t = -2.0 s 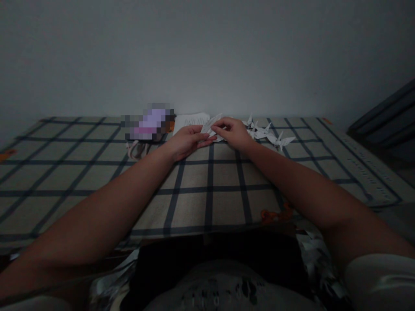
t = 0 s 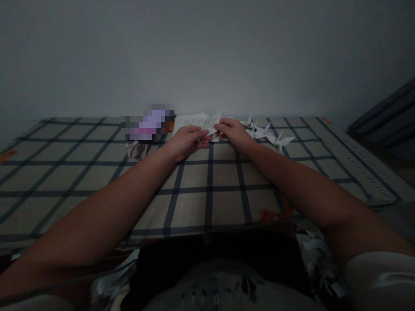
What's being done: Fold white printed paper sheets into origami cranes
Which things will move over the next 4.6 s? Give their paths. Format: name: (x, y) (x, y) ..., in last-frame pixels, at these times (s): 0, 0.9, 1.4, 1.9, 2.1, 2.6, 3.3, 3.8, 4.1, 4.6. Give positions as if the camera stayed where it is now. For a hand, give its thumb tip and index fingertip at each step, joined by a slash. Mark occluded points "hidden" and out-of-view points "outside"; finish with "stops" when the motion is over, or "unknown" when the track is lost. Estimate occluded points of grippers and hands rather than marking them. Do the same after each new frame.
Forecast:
partly folded white paper crane: (212, 126) (215, 126) (212, 128) (210, 131) (210, 132) (207, 131) (205, 130) (208, 134) stops
left hand: (210, 133)/(209, 135) (211, 131)/(210, 138) (212, 133)/(207, 142) (211, 135)/(206, 140) (211, 136)/(209, 137) (210, 130)/(206, 130) (204, 122)/(201, 125) (209, 128)/(204, 131) stops
right hand: (212, 126)/(215, 130) (216, 121)/(220, 126) (212, 127)/(216, 132) (211, 129)/(219, 137) (210, 128)/(218, 138) (209, 129)/(215, 139) (208, 132)/(215, 140) (205, 141)/(207, 134) (209, 137)/(208, 135) (209, 138)/(208, 135)

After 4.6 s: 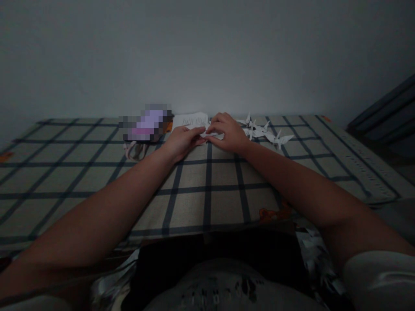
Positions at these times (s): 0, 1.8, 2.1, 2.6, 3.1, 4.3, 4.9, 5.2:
right hand: (207, 138)/(207, 134) (210, 130)/(209, 130) (211, 132)/(209, 131) (210, 131)/(210, 131) (211, 125)/(213, 125) (208, 127)/(213, 131) (207, 128)/(211, 132) (206, 130)/(211, 135)

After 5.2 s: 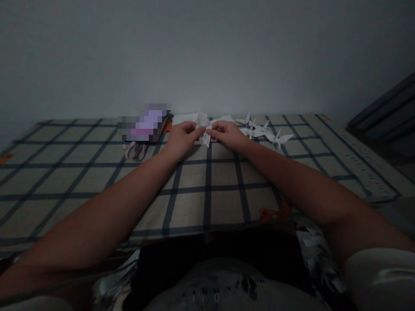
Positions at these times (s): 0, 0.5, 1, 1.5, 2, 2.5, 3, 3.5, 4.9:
partly folded white paper crane: (206, 131) (205, 129) (209, 124) (209, 124) (208, 124) (209, 123) (205, 132) (207, 132) (209, 143)
left hand: (206, 128)/(201, 134) (207, 127)/(201, 131) (212, 132)/(208, 136) (212, 132)/(206, 139) (214, 133)/(211, 142) (216, 138)/(210, 143) (206, 126)/(200, 133) (207, 124)/(206, 132) (214, 138)/(210, 141)

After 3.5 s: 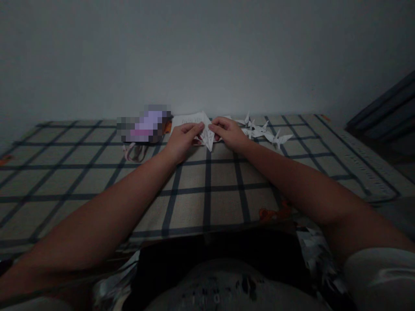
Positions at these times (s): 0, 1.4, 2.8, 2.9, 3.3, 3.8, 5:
partly folded white paper crane: (207, 132) (209, 143) (205, 132) (206, 133) (203, 129) (207, 126) (200, 138)
left hand: (206, 125)/(205, 133) (213, 139)/(210, 142) (207, 128)/(204, 136) (209, 130)/(205, 136) (207, 128)/(202, 131) (205, 128)/(199, 125) (201, 128)/(200, 132)
right hand: (206, 126)/(212, 131) (209, 136)/(208, 132) (207, 129)/(213, 133) (207, 130)/(214, 133) (207, 126)/(211, 132) (210, 127)/(216, 129) (206, 138)/(200, 135)

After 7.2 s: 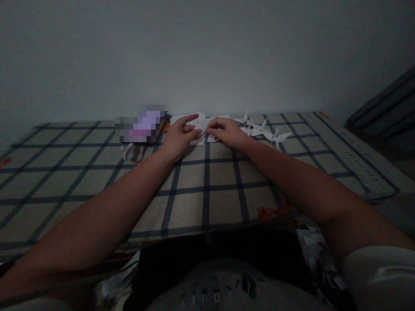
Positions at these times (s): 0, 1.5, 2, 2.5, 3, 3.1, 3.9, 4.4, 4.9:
partly folded white paper crane: (202, 130) (203, 131) (200, 125) (197, 125) (196, 124) (196, 124) (199, 133) (200, 130) (203, 133)
left hand: (203, 133)/(198, 116) (208, 138)/(203, 124) (205, 130)/(199, 118) (203, 127)/(195, 116) (200, 124)/(193, 116) (200, 124)/(192, 116) (203, 125)/(200, 126) (197, 120)/(196, 125) (202, 127)/(197, 130)
right hand: (207, 131)/(207, 131) (206, 131)/(209, 134) (202, 134)/(206, 139) (201, 137)/(205, 142) (202, 135)/(205, 142) (202, 135)/(206, 142) (202, 137)/(210, 143) (205, 132)/(210, 138) (203, 138)/(202, 132)

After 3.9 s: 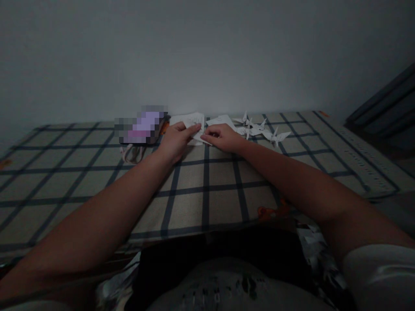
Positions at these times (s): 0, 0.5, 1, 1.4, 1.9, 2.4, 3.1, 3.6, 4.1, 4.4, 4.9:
right hand: (201, 138)/(209, 143) (205, 132)/(209, 138) (202, 138)/(201, 132) (203, 134)/(201, 134) (203, 137)/(200, 131) (204, 132)/(204, 133) (204, 128)/(205, 127) (203, 129)/(204, 131) stops

